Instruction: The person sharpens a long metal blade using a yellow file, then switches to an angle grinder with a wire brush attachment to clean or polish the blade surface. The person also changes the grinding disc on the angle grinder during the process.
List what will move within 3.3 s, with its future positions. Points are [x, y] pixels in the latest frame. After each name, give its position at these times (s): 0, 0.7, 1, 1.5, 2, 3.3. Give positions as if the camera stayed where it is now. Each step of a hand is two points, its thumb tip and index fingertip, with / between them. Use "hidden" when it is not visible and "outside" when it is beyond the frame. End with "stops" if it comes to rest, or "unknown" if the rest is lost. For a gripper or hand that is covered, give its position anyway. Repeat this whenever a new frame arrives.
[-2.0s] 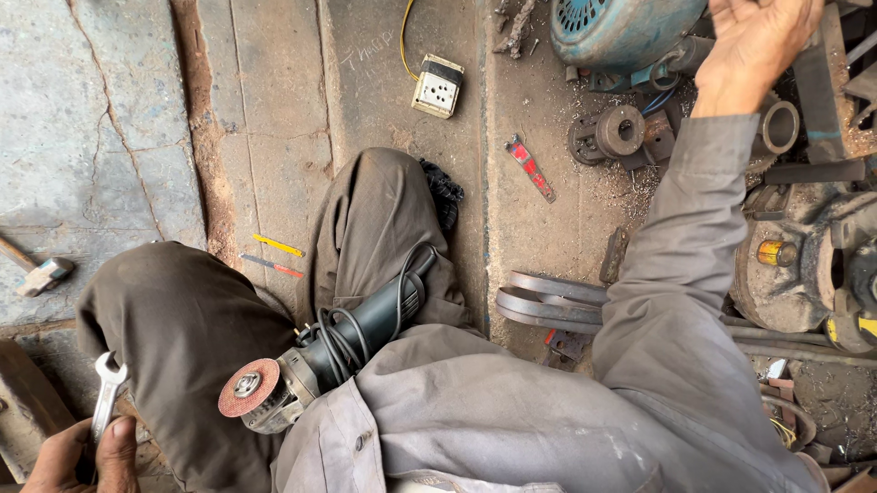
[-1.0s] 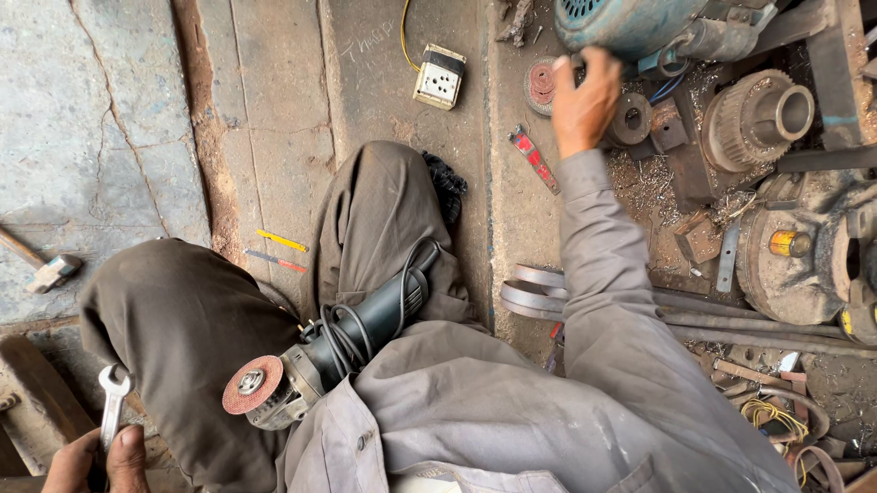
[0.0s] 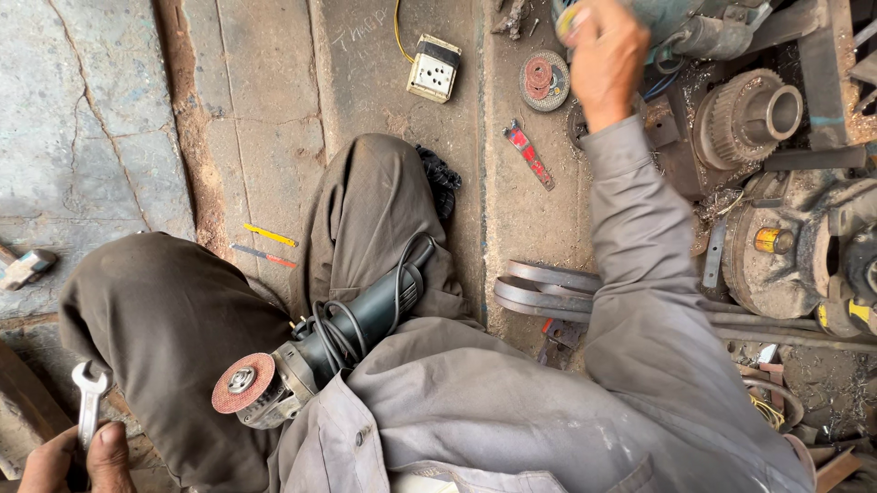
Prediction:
angle grinder: [332, 342] [332, 342] [312, 373] [296, 361] [303, 364] [334, 350]
silver open-ended wrench: [89, 405] [171, 367] [180, 374] [173, 371] [173, 375] [197, 357]
worn reddish-brown grinding disc: [243, 382] [243, 382] [225, 386] hidden hidden [519, 75]
small yellow-labelled disc: [571, 22] [544, 65] [533, 83] [514, 112] stops
left hand: [110, 434]/[91, 444] [198, 385]/[198, 376] [209, 388]/[212, 372] [207, 385]/[210, 373] [211, 388]/[210, 375] [238, 373]/[226, 361]
right hand: [601, 3]/outside [337, 284]/[329, 271] [247, 365]/[261, 346] [240, 362]/[235, 348] [237, 366]/[242, 350] [270, 287]/[262, 290]

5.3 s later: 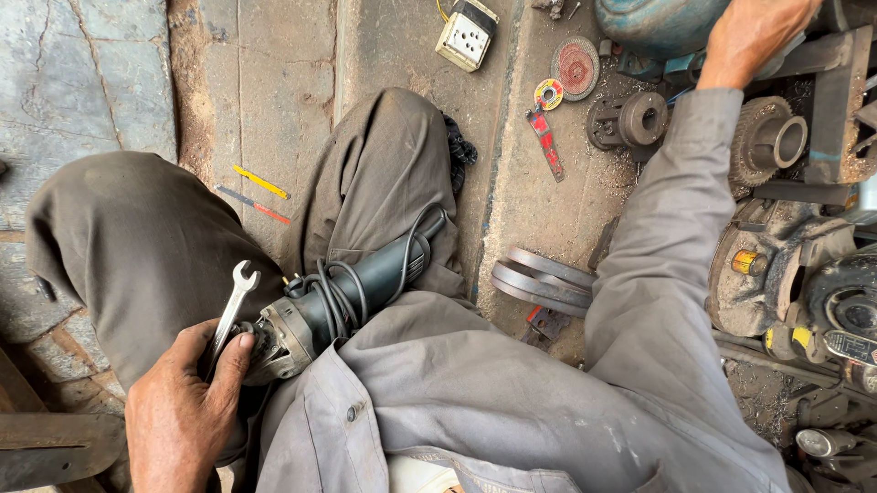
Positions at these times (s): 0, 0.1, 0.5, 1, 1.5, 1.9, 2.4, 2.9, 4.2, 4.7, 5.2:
angle grinder: [336, 301] [335, 302] [342, 306] [334, 311] [330, 327] [330, 327] [330, 327] [330, 327] [330, 327] [330, 339] [313, 354]
silver open-ended wrench: [230, 312] [227, 310] [227, 314] [243, 307] [172, 324] [204, 316] [245, 253] [35, 333] hidden hidden [150, 233]
pink flap disc with green hub: hidden hidden [576, 81] [567, 70] [274, 317] [264, 321] [284, 280] [298, 230] [339, 229] [328, 270] [324, 271]
left hand: [246, 337]/[220, 325] [244, 336]/[217, 327] [244, 339]/[219, 331] [254, 330]/[234, 320] [193, 361]/[188, 347] [202, 363]/[205, 345] [238, 320]/[196, 301] [71, 348]/[91, 353] [136, 260]/[141, 252] [331, 368]/[262, 305] [319, 400]/[266, 341]

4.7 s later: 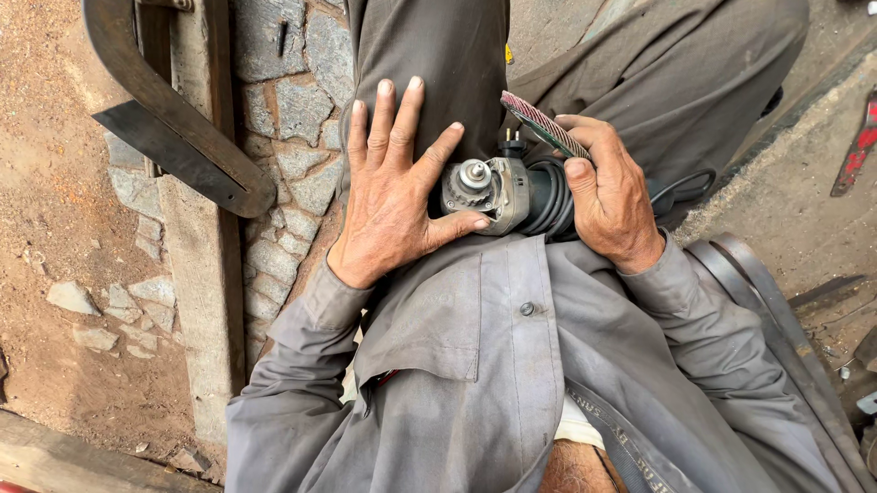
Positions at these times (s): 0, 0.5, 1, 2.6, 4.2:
angle grinder: [534, 196] [522, 200] [519, 191] [363, 256] [494, 205]
pink flap disc with green hub: [544, 126] [566, 120] [453, 196] [188, 342] [423, 204]
left hand: [492, 227]/[458, 130] [473, 250]/[453, 167] [459, 230]/[436, 147] [276, 282]/[232, 208] [437, 237]/[392, 134]
right hand: [571, 154]/[568, 132] [594, 183]/[584, 142] [483, 254]/[474, 208] unknown

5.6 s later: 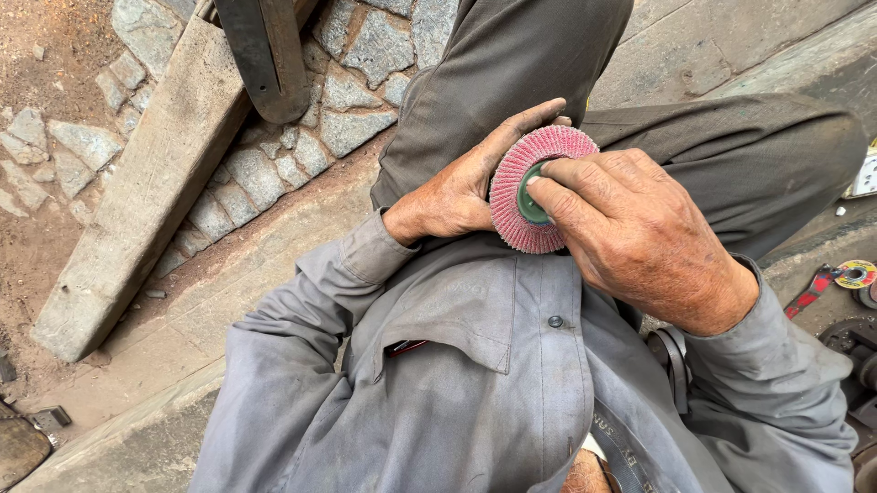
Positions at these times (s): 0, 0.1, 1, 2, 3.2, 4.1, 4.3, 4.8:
right hand: [563, 221]/[535, 184] [558, 217]/[536, 179] [548, 214]/[548, 167] [544, 216]/[557, 169] [547, 217]/[546, 173] [561, 222]/[552, 175] [559, 219]/[558, 169] [566, 216]/[550, 176]

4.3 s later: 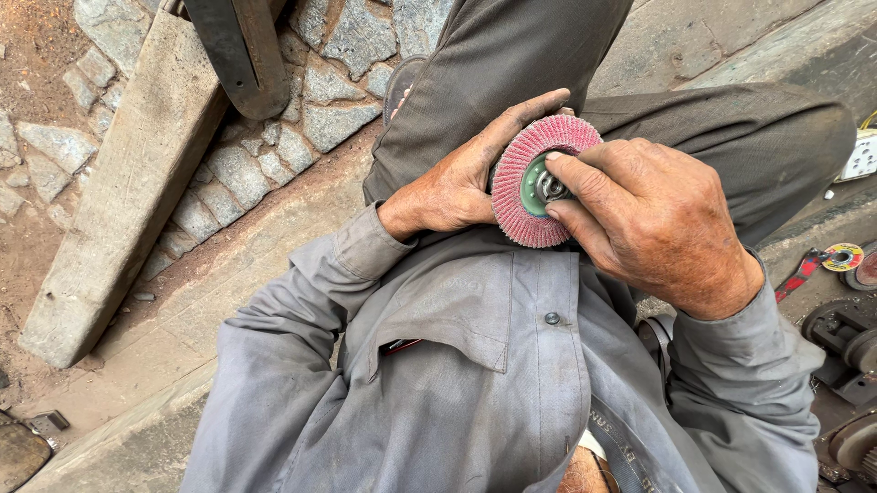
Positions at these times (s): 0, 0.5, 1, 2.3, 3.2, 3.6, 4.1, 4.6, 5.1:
right hand: [553, 211]/[552, 159] [560, 207]/[545, 167] [565, 207]/[559, 162] [567, 218]/[557, 175] [573, 219]/[580, 169] [578, 210]/[574, 169] [553, 221]/[549, 180] [568, 213]/[559, 173] [617, 194]/[603, 188]

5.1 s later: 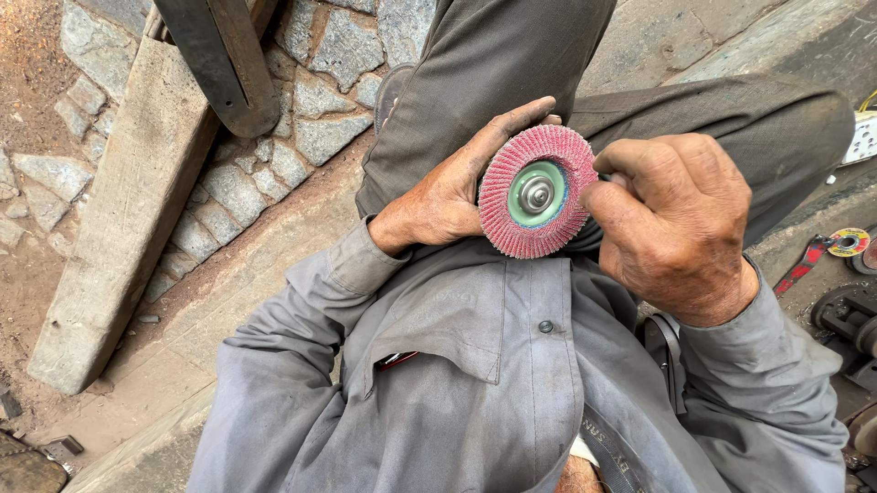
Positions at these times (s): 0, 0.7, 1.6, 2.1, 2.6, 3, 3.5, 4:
angle grinder: hidden [649, 223] [597, 217] [594, 216] [605, 218] [611, 191] [585, 179] [595, 199]
pink flap disc with green hub: [537, 192] [486, 196] [503, 185] [497, 181] [515, 186] [519, 182] [506, 149] [509, 151]
metal lock nut: hidden hidden [504, 186] [498, 181] [515, 188] [519, 182] [504, 149] [507, 153]
red flat pin spanner: [802, 266] [802, 266] hidden hidden hidden [527, 40] [494, 96] [500, 39]
silver open-ended wrench: hidden [562, 72] [562, 72] [562, 72] [562, 72] [509, 43] [521, 68] [534, 92]
left hand: [529, 233]/[540, 105] [458, 270]/[501, 116] [488, 255]/[467, 103] [483, 249]/[457, 112] [502, 263]/[482, 112] [502, 255]/[487, 110] [492, 199]/[477, 102] [511, 204]/[466, 91]
right hand: [602, 188]/[587, 184] [537, 241]/[538, 209] [853, 215]/outside unknown

